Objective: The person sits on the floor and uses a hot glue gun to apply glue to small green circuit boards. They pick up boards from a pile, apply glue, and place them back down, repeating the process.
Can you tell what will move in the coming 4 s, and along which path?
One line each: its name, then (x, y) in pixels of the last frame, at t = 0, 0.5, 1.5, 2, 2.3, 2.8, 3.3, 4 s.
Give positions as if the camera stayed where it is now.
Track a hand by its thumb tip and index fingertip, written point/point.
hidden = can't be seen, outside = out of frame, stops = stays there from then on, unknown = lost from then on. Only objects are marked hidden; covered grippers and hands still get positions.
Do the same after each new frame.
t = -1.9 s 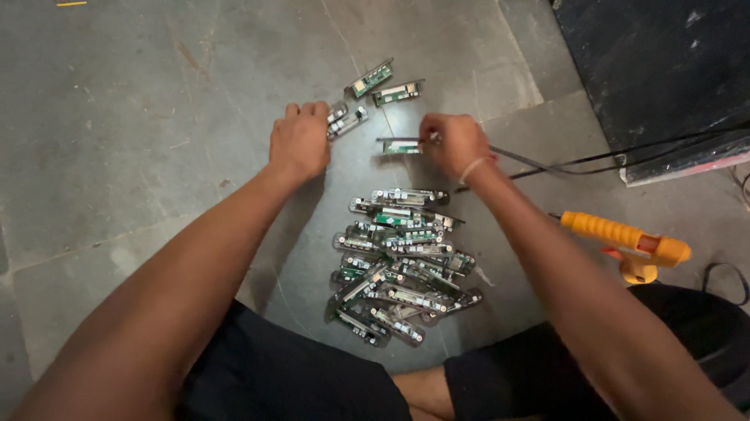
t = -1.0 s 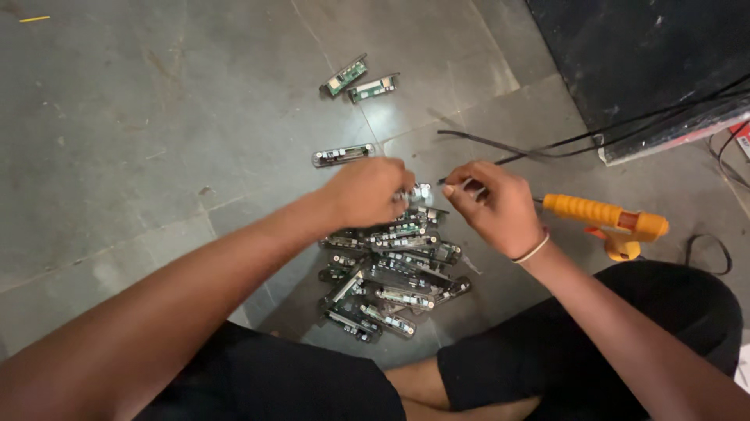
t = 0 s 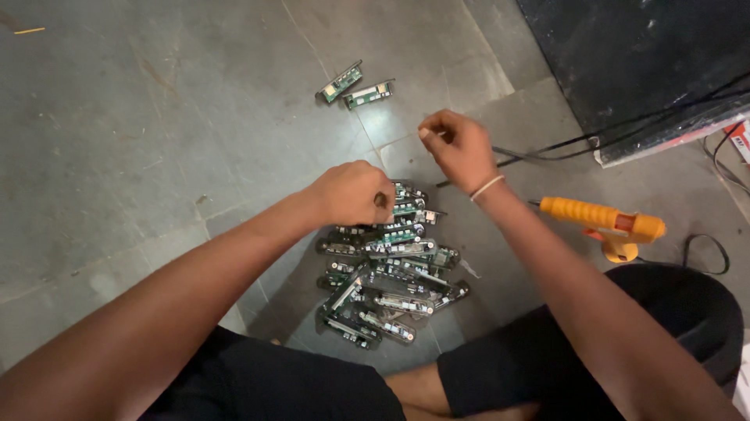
pile of circuit boards: (388, 263) (388, 263) (388, 263) (388, 263) (385, 271) (390, 256) (398, 249) (433, 190)
green circuit board with black faceplate: (340, 83) (340, 83) (357, 103) (394, 198) hidden hidden hidden hidden
green circuit board with white strip: (368, 95) (365, 94) (382, 223) hidden hidden hidden hidden hidden
circuit board with dark faceplate: (396, 191) (368, 171) (382, 182) hidden hidden hidden hidden hidden
left hand: (384, 217)/(383, 210) (366, 158)/(368, 154) (340, 110)/(343, 97) (375, 214)/(390, 206) (399, 230)/(403, 188) (399, 206)/(394, 179) (413, 201)/(406, 175) (466, 132)/(450, 109)
right hand: (423, 132)/(425, 130) (386, 99)/(369, 82) (455, 215)/(446, 196) (473, 223)/(467, 210) (417, 306)/(421, 222) (393, 374)/(342, 334) (376, 337)/(351, 320) (411, 264)/(388, 237)

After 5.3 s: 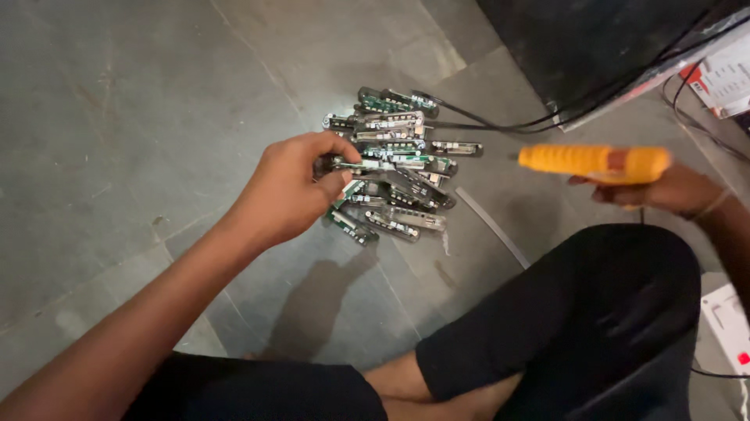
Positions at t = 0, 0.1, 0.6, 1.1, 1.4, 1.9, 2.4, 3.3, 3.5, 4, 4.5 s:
yellow hot glue gun: (595, 163) (617, 136) (456, 169) (437, 182) (437, 190) (418, 200) (425, 195) (425, 190) (422, 191) (425, 191) (432, 187)
green circuit board with silver port: (361, 165) (361, 162) (319, 156) (314, 190) (318, 199) (318, 186) (319, 182) (319, 183) (319, 183) (312, 178) (314, 176)
left hand: (343, 182)/(350, 164) (343, 180)/(352, 162) (288, 120)/(303, 143) (293, 137)/(332, 170) (322, 158)/(336, 177) (313, 156)/(333, 159) (316, 160)/(337, 164) (318, 160)/(336, 163) (316, 161)/(336, 165) (305, 161)/(326, 165) (308, 157)/(328, 163)
right hand: (608, 191)/(588, 166) (608, 178)/(588, 144) (447, 201)/(434, 174) (432, 221)/(418, 199) (435, 242)/(416, 205) (416, 248)/(409, 219) (418, 242)/(422, 220) (415, 232)/(419, 222) (414, 233)/(418, 219) (416, 235)/(416, 230) (426, 230)/(410, 207)

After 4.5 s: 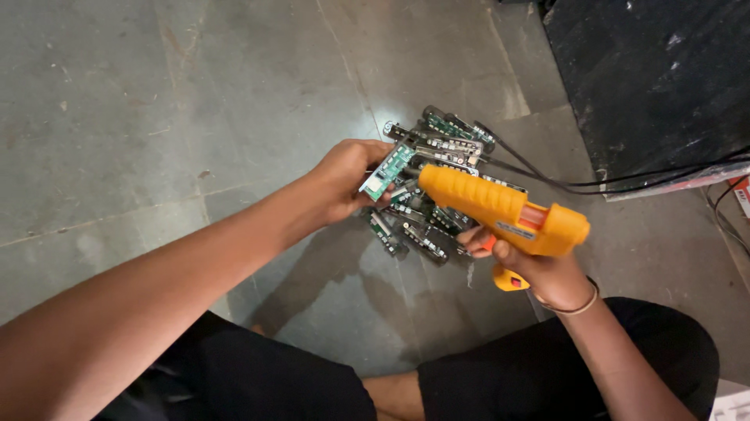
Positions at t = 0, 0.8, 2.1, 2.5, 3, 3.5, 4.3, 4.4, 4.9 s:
left hand: (387, 150)/(405, 160) (396, 157)/(416, 162) (395, 156)/(414, 160) (394, 156)/(415, 163) (399, 156)/(418, 162) (401, 155)/(420, 160) stops
right hand: (492, 248)/(476, 222) (472, 248)/(481, 233) (481, 242)/(484, 233) (477, 245)/(475, 227) (484, 244)/(486, 226) (475, 248)/(482, 236) stops

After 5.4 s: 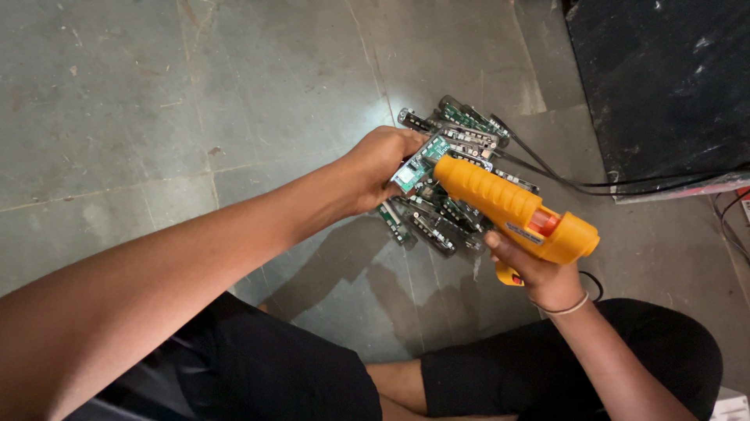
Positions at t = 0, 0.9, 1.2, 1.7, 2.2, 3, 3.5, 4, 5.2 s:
right hand: (487, 240)/(496, 233) (490, 238)/(499, 222) (496, 237)/(493, 219) (487, 242)/(497, 238) (486, 239)/(496, 226) (494, 231)/(500, 209) (496, 235)/(495, 217) (489, 235)/(499, 222) (497, 229)/(506, 210)

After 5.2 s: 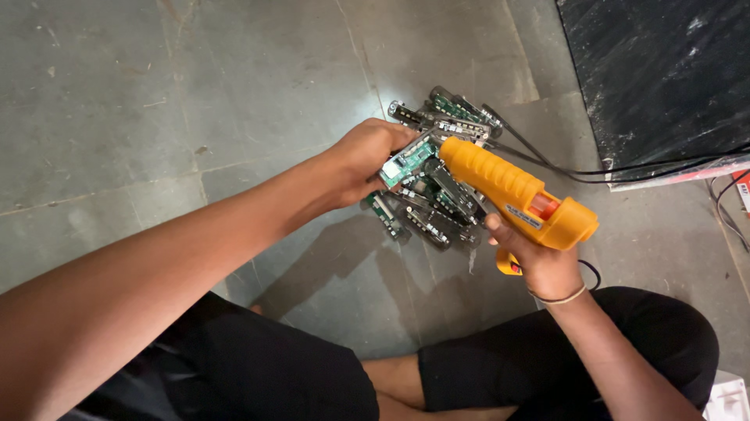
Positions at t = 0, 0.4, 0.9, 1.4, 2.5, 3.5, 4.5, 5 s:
yellow hot glue gun: (518, 193) (524, 195) (524, 205) (519, 205) (523, 200) (510, 211) (519, 202) (514, 202)
left hand: (412, 135)/(427, 150) (418, 131)/(427, 152) (425, 132)/(432, 152) (426, 133)/(433, 158) (431, 136)/(428, 163) (431, 135)/(429, 159) (420, 130)/(426, 152) (424, 136)/(430, 155)
right hand: (489, 222)/(498, 203) (501, 225)/(500, 201) (495, 238)/(497, 224) (488, 236)/(511, 235) (492, 233)/(506, 231) (481, 244)/(490, 236) (492, 235)/(491, 218) (488, 233)/(487, 216)

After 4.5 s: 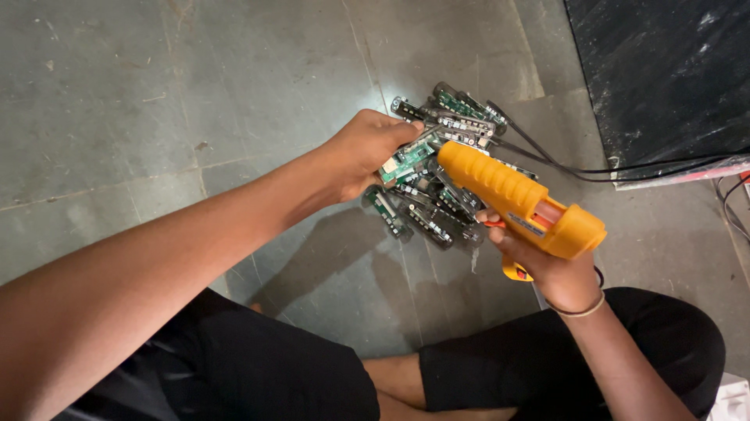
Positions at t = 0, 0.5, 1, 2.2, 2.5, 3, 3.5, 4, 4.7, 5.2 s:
yellow hot glue gun: (521, 199) (517, 198) (520, 198) (527, 195) (530, 192) (531, 193) (511, 203) (553, 185) (589, 198) (567, 202)
green circuit board with silver port: (407, 160) (407, 163) (407, 163) (409, 162) (409, 161) (409, 163) (405, 164) (406, 158) (414, 145) (411, 154)
left hand: (422, 125)/(428, 147) (425, 131)/(432, 150) (426, 131)/(432, 151) (426, 131)/(431, 149) (429, 132)/(432, 154) (427, 130)/(433, 150) (423, 135)/(429, 152) (427, 123)/(430, 146) (433, 110)/(436, 139) (438, 122)/(446, 141)
right hand: (494, 232)/(493, 214) (490, 230)/(489, 212) (485, 230)/(491, 221) (500, 235)/(507, 224) (510, 236)/(509, 219) (509, 234)/(509, 215) (498, 239)/(516, 232) (528, 234)/(523, 200) (550, 235)/(543, 212) (534, 238)/(539, 224)

